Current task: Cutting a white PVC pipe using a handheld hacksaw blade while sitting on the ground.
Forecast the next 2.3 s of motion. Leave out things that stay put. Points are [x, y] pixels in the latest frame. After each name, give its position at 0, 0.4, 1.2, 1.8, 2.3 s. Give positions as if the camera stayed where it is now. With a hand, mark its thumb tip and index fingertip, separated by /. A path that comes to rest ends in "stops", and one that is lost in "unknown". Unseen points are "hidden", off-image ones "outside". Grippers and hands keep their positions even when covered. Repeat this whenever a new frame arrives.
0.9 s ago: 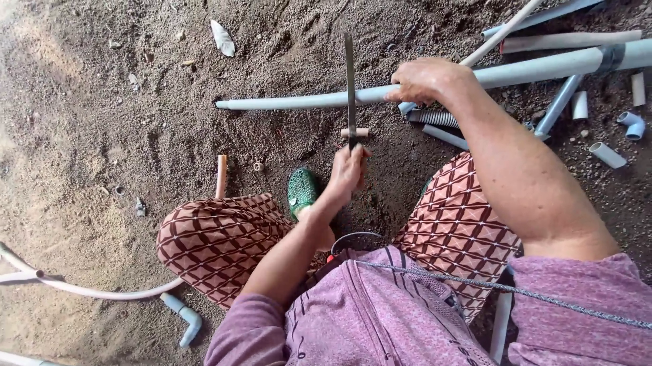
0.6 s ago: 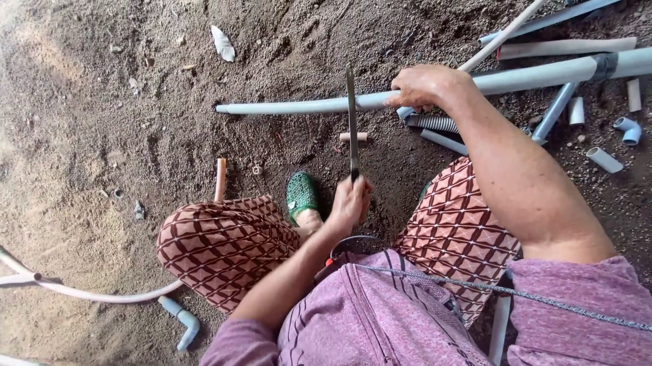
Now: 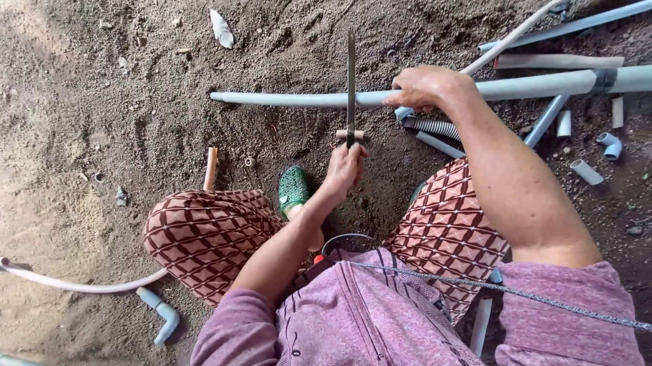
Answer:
hacksaw blade: [351, 87] [350, 90] [352, 106] [351, 104] [353, 84]
left hand: [358, 145]/[367, 155] [355, 143]/[366, 154] [350, 159]/[365, 172] [352, 160]/[366, 173] [358, 140]/[369, 151]
right hand: [389, 102]/[408, 107] [387, 98]/[404, 101] [397, 107]/[409, 98] [402, 104]/[414, 96] [398, 112]/[411, 102]

